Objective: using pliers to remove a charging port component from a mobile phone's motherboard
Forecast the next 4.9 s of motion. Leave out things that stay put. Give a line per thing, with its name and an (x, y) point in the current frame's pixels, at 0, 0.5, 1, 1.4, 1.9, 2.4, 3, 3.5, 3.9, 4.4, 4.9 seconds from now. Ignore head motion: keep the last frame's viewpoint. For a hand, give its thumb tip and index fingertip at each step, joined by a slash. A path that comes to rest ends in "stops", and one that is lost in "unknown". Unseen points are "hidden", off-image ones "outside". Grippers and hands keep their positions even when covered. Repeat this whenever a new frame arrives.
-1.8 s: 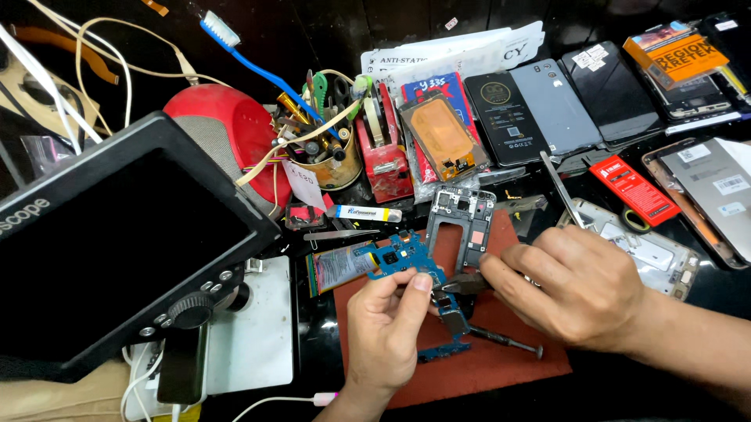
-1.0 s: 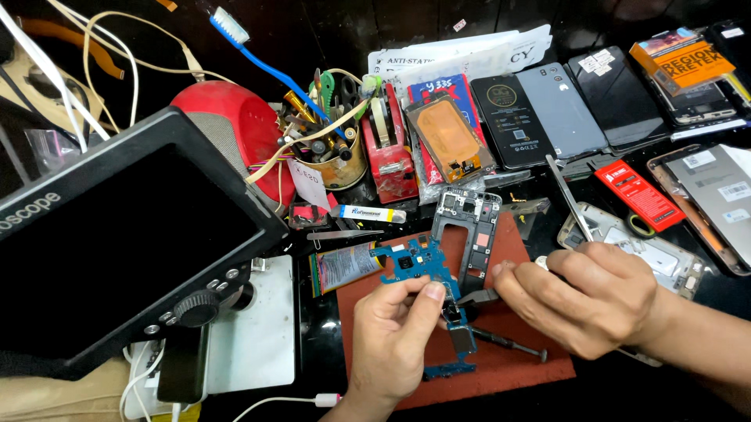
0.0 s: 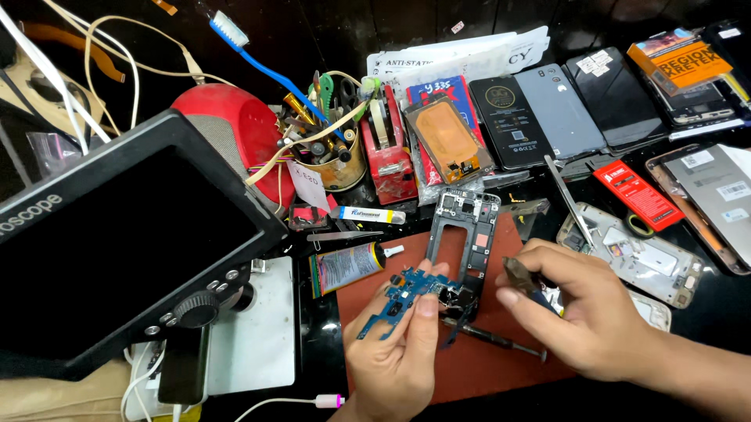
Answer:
blue phone motherboard: (437, 291) (435, 290) (429, 283) (426, 281) (428, 292) (434, 301) (439, 298) (441, 302) (438, 298) (440, 306) (442, 311)
blue-handled cutting pliers: (530, 288) (508, 284) (492, 288) (486, 283) (480, 293) (483, 303) (481, 307) (479, 309) (477, 305) (476, 317) (479, 319)
left hand: (426, 295)/(438, 276) (426, 297)/(436, 275) (422, 290)/(443, 283) (421, 292)/(430, 287) (408, 289)/(430, 273) (421, 303)/(441, 289) (425, 302)/(444, 291) (429, 302)/(446, 295) (431, 306)/(438, 296) (442, 316)/(449, 308) (440, 316)/(451, 315)
right hand: (504, 294)/(510, 292) (483, 296)/(477, 296) (466, 302)/(466, 293) (464, 299)/(465, 300) (490, 295)/(485, 264) (495, 308)/(491, 264) (493, 299)/(493, 278) (496, 302)/(486, 277) (496, 298)/(483, 271) (481, 307)/(483, 281) (497, 307)/(487, 285)

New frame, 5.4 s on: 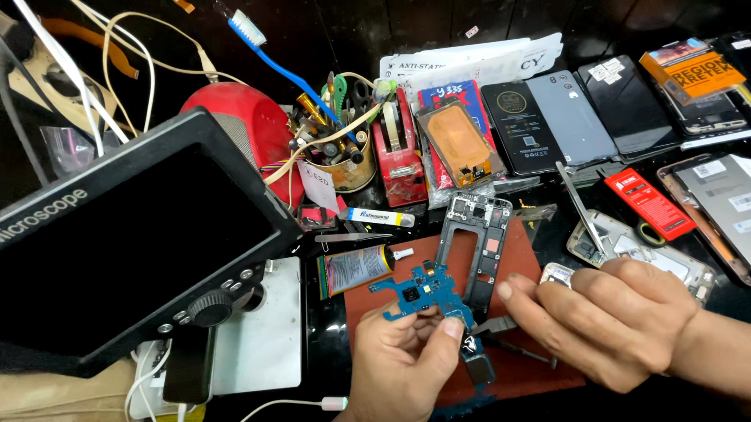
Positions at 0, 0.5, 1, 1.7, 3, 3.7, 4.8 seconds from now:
blue phone motherboard: (460, 314) (464, 310) (466, 301) (469, 286) (467, 216) (401, 362) (388, 418)
blue-handled cutting pliers: (501, 325) (505, 318) (508, 308) (509, 295) (578, 203) (479, 289) (446, 386)
left hand: (458, 320)/(468, 314) (463, 316)/(459, 317) (449, 309)/(460, 286) (475, 319)/(480, 303) (389, 289)/(423, 290) (393, 391)/(375, 375) outside/(385, 381)
right hand: (515, 299)/(506, 287) (517, 287)/(508, 282) (529, 294)/(511, 272) (522, 282)/(508, 263) (550, 230)/(568, 235) (471, 317)/(476, 330) (465, 378)/(433, 379)

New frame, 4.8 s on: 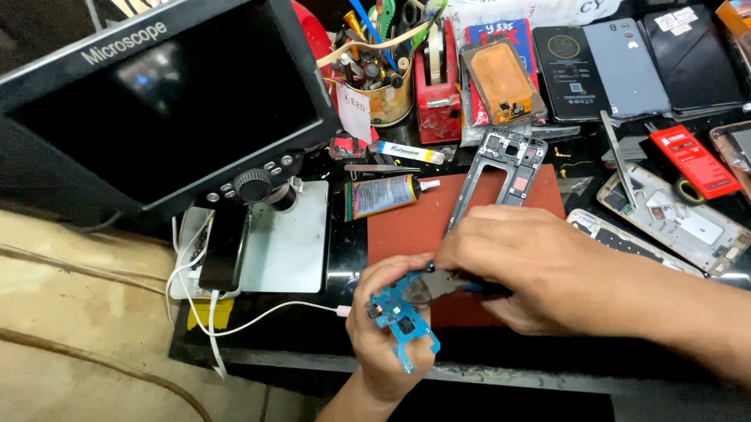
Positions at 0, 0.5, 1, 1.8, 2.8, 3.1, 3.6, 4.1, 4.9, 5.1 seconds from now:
blue phone motherboard: (405, 293) (402, 287) (408, 302) (410, 302) (412, 306) (415, 305) (409, 309) (401, 314) stops
blue-handled cutting pliers: (460, 284) (475, 305) (469, 311) (466, 309) (470, 310) (471, 309) (469, 314) (466, 323) (475, 334) (474, 332)
left hand: (433, 339)/(405, 270) (410, 300)/(383, 297) (416, 318)/(397, 318) (427, 310)/(401, 321) (430, 317)/(407, 325) (432, 304)/(399, 302) (422, 310)/(397, 298) (411, 322)/(388, 303) (404, 331)/(391, 306) (405, 329)/(388, 307)
right hand: (479, 282)/(450, 273) (472, 327)/(473, 293) (465, 329)/(467, 299) (466, 326)/(466, 298) (472, 329)/(468, 299) (472, 328)/(469, 300) (468, 332)/(461, 304) (463, 343)/(444, 314) (467, 358)/(452, 357) (464, 354)/(454, 357)

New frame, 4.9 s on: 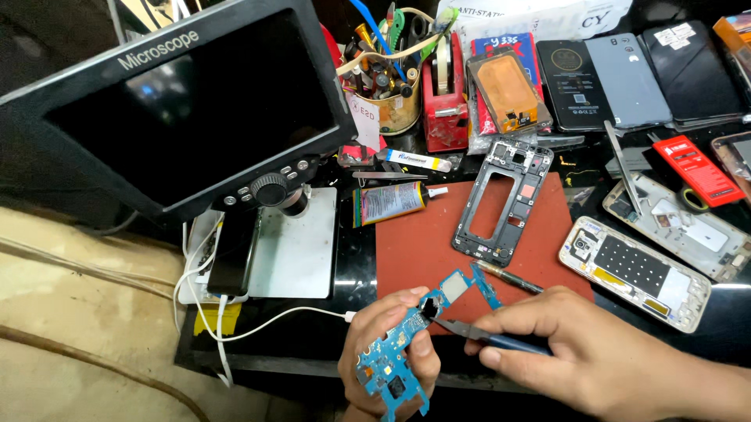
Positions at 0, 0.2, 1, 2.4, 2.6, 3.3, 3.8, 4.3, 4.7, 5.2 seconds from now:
blue phone motherboard: (414, 322) (416, 319) (419, 328) (427, 310) (426, 311) (425, 313) (426, 307) (415, 307) (414, 314) (415, 324)
blue-handled cutting pliers: (487, 338) (486, 335) (485, 333) (499, 322) (498, 323) (491, 320) (487, 318) (477, 327) stops
left hand: (417, 333)/(404, 308) (419, 331)/(402, 309) (431, 334)/(413, 313) (439, 322)/(436, 295) (441, 322)/(434, 293) (436, 323)/(432, 300) (434, 325)/(427, 280) (440, 328)/(442, 303) (441, 332)/(445, 315) (442, 333)/(451, 325)
right hand: (480, 361)/(464, 361) (477, 357)/(466, 361) (488, 351)/(469, 325) (509, 340)/(487, 308) (510, 340)/(489, 308) (503, 323)/(489, 304) (503, 323)/(488, 298) (509, 342)/(489, 299) (521, 344)/(488, 304) (513, 335)/(488, 309)

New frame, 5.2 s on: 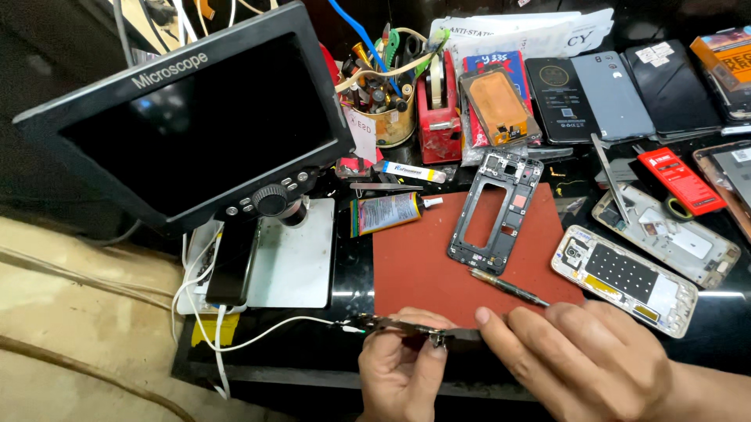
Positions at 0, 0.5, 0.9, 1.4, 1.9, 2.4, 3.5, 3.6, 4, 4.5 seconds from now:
blue phone motherboard: (413, 329) (425, 306) (426, 300) (425, 297) (425, 293) (426, 294) (432, 300) (432, 300) (423, 296) (423, 296)
blue-handled cutting pliers: (469, 335) (478, 317) (479, 312) (481, 312) (483, 311) (486, 312) (493, 318) (493, 318) (480, 308) (478, 312)
left hand: (439, 338)/(448, 330) (445, 324)/(442, 325) (443, 322)/(443, 323) (432, 316)/(443, 327) (433, 313)/(442, 323) (432, 315)/(446, 319) (440, 321)/(456, 325) (438, 321)/(456, 322) (433, 313)/(447, 296) (436, 313)/(447, 321)
right hand: (507, 338)/(482, 313) (491, 325)/(480, 297) (484, 319)/(478, 297) (485, 322)/(475, 295) (484, 318)/(477, 294) (486, 325)/(472, 298) (495, 326)/(471, 318) (494, 325)/(467, 314) (494, 319)/(475, 287) (486, 321)/(480, 295)

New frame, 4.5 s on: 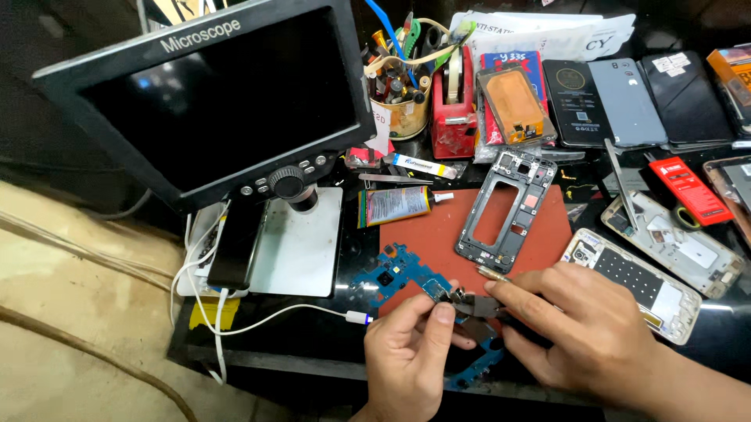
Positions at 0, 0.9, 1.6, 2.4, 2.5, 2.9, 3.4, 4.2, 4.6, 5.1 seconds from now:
blue phone motherboard: (434, 288) (437, 279) (435, 278) (437, 281) (438, 282) (438, 283) (446, 280) (507, 205) (516, 221) (522, 228)
blue-handled cutting pliers: (489, 307) (496, 303) (498, 301) (497, 306) (497, 305) (498, 308) (507, 307) (586, 213) (579, 216) (581, 232)
left hand: (447, 306)/(457, 315) (445, 299)/(447, 299) (445, 295)/(451, 304) (442, 298)/(452, 309) (441, 299)/(454, 310) (441, 300)/(453, 311) (451, 300)/(456, 314) (512, 224)/(509, 223) (520, 235)/(523, 239) (523, 240)/(522, 243)
right hand: (497, 316)/(493, 290) (497, 316)/(488, 291) (495, 318)/(483, 290) (498, 320)/(489, 292) (499, 319)/(488, 293) (498, 322)/(487, 299) (501, 321)/(484, 304) (544, 234)/(551, 202) (538, 234)/(548, 218) (537, 246)/(556, 223)

